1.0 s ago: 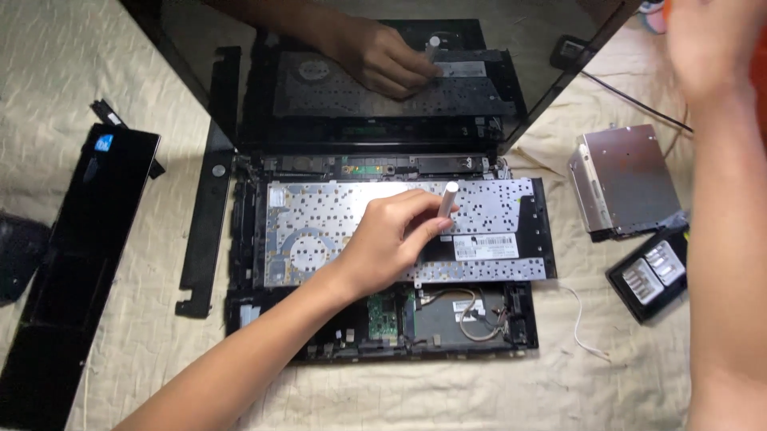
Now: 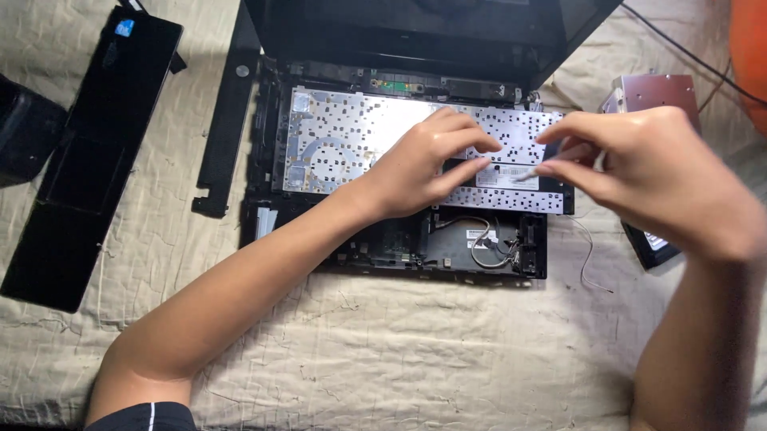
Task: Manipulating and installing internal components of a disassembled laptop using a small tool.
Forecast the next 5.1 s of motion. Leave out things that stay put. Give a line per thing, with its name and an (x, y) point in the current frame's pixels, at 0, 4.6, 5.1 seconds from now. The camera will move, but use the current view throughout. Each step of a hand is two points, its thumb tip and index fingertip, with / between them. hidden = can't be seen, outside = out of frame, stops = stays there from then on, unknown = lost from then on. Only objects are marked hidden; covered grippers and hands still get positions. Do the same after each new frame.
small silver precision screwdriver: (549, 168) hidden (543, 132)
left hand: (483, 164)/(493, 155) (477, 178)/(476, 169) (462, 157)/(476, 140)
right hand: (546, 178)/(544, 145) (703, 181)/(681, 167) (518, 134)/(507, 133)

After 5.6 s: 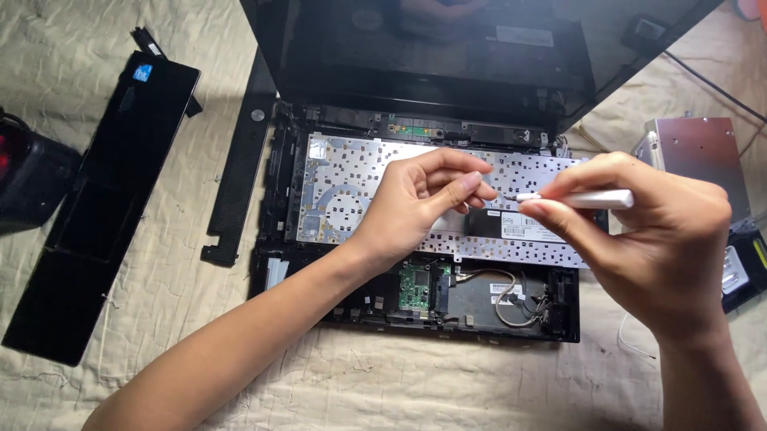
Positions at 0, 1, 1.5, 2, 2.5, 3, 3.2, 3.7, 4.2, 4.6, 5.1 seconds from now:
small silver precision screwdriver: (570, 199) (545, 188) (557, 189) (554, 190) (553, 189) (548, 192) (533, 189) (521, 192) (524, 194) (520, 199) (513, 198)
left hand: (475, 184)/(489, 170) (474, 188)/(493, 174) (480, 197)/(488, 156) (468, 195)/(484, 153) (466, 197)/(486, 157) (469, 199)/(488, 170) (469, 199)/(489, 172) (469, 201)/(489, 173) (469, 203)/(487, 181) stops
right hand: (525, 210)/(551, 193) (514, 193)/(521, 179) (538, 194)/(542, 178) (529, 201)/(543, 187) (526, 201)/(542, 186) (518, 192)/(534, 187) (518, 178)/(530, 181) (531, 181)/(521, 160) (532, 196)/(517, 168) (537, 188)/(519, 165) (523, 174)/(528, 167)

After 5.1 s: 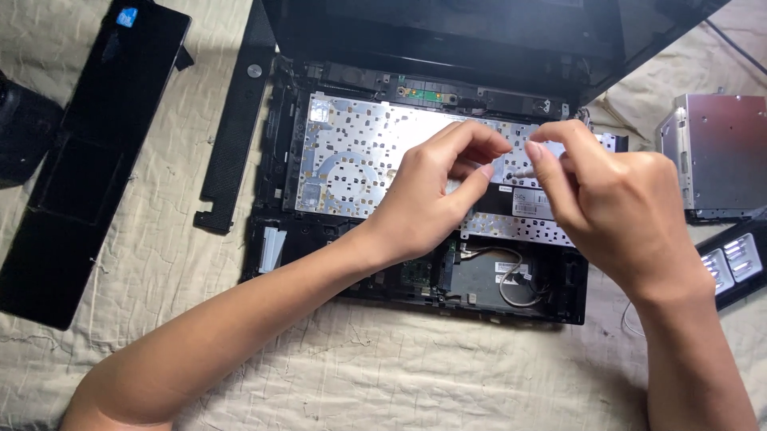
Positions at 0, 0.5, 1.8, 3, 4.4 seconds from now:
small silver precision screwdriver: (530, 172) (526, 170) (513, 173) hidden outside
left hand: (486, 174)/(506, 157) (484, 173)/(504, 154) (483, 173)/(500, 156) stops
right hand: (542, 146)/(547, 140) (539, 146)/(532, 130) (533, 179)/(521, 145) (521, 161)/(517, 173) outside/(766, 149)

